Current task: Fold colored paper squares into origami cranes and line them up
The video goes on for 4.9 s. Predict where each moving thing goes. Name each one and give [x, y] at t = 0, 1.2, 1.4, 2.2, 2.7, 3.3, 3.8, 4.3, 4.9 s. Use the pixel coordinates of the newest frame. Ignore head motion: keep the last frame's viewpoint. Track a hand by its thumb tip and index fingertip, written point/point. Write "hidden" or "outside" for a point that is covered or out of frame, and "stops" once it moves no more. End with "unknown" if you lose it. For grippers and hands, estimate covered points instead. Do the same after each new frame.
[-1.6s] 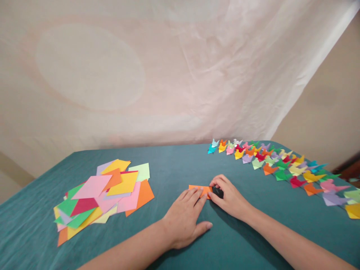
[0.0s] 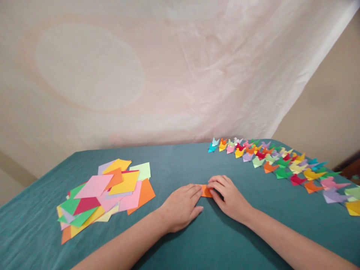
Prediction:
orange origami paper: [203, 191] [204, 191] [205, 190] [202, 190] [201, 190] [199, 189] [206, 175] [208, 177] [208, 181]
left hand: [204, 209]/[206, 192] [207, 218]/[205, 192] [208, 219]/[207, 194] [208, 220]/[207, 198] [200, 216]/[192, 199] [189, 196]/[188, 194] [199, 171]/[197, 167] [204, 178]/[206, 173] [205, 176]/[207, 175]
right hand: [213, 192]/[207, 191] [219, 201]/[217, 205] [220, 200]/[217, 205] [213, 195]/[208, 199] [214, 195]/[208, 200] [206, 197]/[203, 186] [210, 178]/[212, 183] [210, 182]/[213, 186] [218, 177]/[217, 169]

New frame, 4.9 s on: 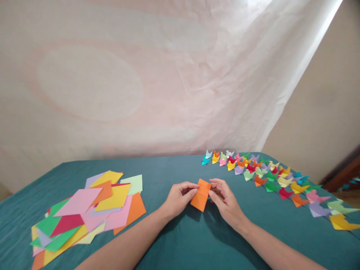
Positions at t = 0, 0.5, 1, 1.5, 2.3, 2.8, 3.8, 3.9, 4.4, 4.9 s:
orange origami paper: [201, 195] [201, 195] [202, 196] [201, 196] [202, 198] [202, 199] [205, 201] [204, 200] [201, 198] [200, 199]
left hand: [198, 191]/[200, 189] [198, 189]/[201, 188] [199, 192]/[201, 189] [200, 195]/[200, 192] [201, 199]/[202, 192] [202, 200]/[202, 194] [202, 197]/[201, 199] [202, 195]/[200, 197] [200, 192]/[198, 194] [200, 192]/[197, 194]
right hand: [211, 191]/[210, 183] [211, 193]/[208, 186] [209, 195]/[207, 189] [209, 195]/[206, 190] [208, 197]/[205, 193] [209, 197]/[205, 195] [208, 197]/[207, 195] [208, 197]/[208, 193] [210, 195]/[210, 199] [209, 195]/[211, 199]

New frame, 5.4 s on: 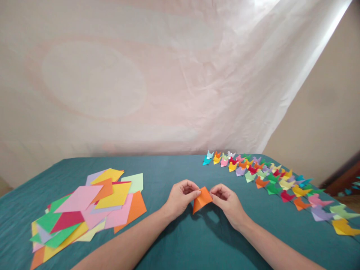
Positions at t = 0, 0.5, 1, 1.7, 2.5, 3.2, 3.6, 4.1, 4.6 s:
orange origami paper: [202, 199] [204, 202] [203, 202] [205, 209] [204, 214] [205, 215] [202, 207] [206, 196] [206, 193]
left hand: [202, 193]/[198, 191] [204, 196]/[201, 195] [203, 193]/[203, 197] [205, 194]/[206, 203] [205, 198]/[206, 204] [206, 200]/[206, 205] [203, 193]/[204, 197] [202, 192]/[200, 189] [202, 194]/[199, 192]
right hand: [210, 194]/[212, 196] [209, 195]/[205, 198] [210, 195]/[207, 198] [212, 200]/[208, 197] [211, 202]/[210, 204] [210, 202]/[208, 206] [208, 205]/[205, 204] [214, 198]/[208, 194] [214, 199]/[209, 195]

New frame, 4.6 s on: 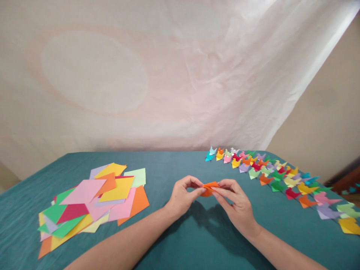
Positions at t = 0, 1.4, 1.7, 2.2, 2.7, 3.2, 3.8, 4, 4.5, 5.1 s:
orange origami paper: [209, 189] [204, 193] [205, 198] [206, 199] [206, 199] [208, 202] [211, 206] [211, 208] stops
left hand: [205, 189]/[202, 188] [207, 188]/[205, 187] [210, 191]/[209, 190] [212, 192]/[212, 192] [212, 192]/[213, 191] [212, 190]/[215, 189] [211, 190]/[215, 194] [212, 191]/[215, 196] [214, 195]/[215, 199] [214, 196]/[216, 199]
right hand: [217, 195]/[212, 191] [214, 191]/[212, 197] [212, 195]/[211, 200] [213, 195]/[211, 201] [213, 196]/[210, 199] [215, 194]/[215, 198] [216, 193]/[215, 198] [216, 194]/[215, 199] [215, 197]/[217, 202] [216, 196]/[217, 203]

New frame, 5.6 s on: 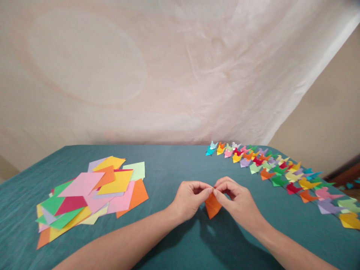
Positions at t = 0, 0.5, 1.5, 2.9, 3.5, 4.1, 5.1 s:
orange origami paper: [213, 204] [208, 191] [214, 190] [210, 188] stops
left hand: [215, 190]/[215, 194] [207, 184]/[210, 189] [210, 190]/[212, 191] [211, 189]/[211, 189] [211, 189]/[209, 194] [210, 183]/[213, 192] [206, 180]/[209, 187]
right hand: [215, 190]/[217, 197] [216, 191]/[214, 192] [213, 192]/[210, 194] [215, 189]/[214, 194] stops

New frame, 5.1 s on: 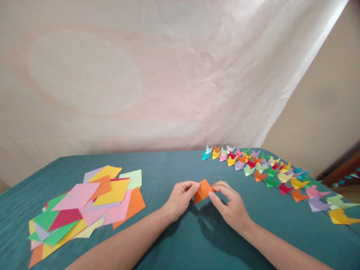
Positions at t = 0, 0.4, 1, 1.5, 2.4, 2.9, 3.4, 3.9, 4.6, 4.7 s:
left hand: [202, 184]/[205, 191] [203, 187]/[205, 194] [207, 194]/[207, 193] [204, 190]/[203, 193] [198, 187]/[200, 185] [200, 191]/[207, 187] [202, 195]/[209, 187] [207, 197]/[211, 188] stops
right hand: [211, 193]/[210, 196] [213, 192]/[212, 198] [216, 188]/[215, 193] [212, 190]/[211, 194] [211, 187]/[209, 187] [212, 186]/[208, 188] [211, 187]/[206, 187] [210, 188]/[205, 185] [209, 190]/[203, 188] [209, 190]/[203, 188]

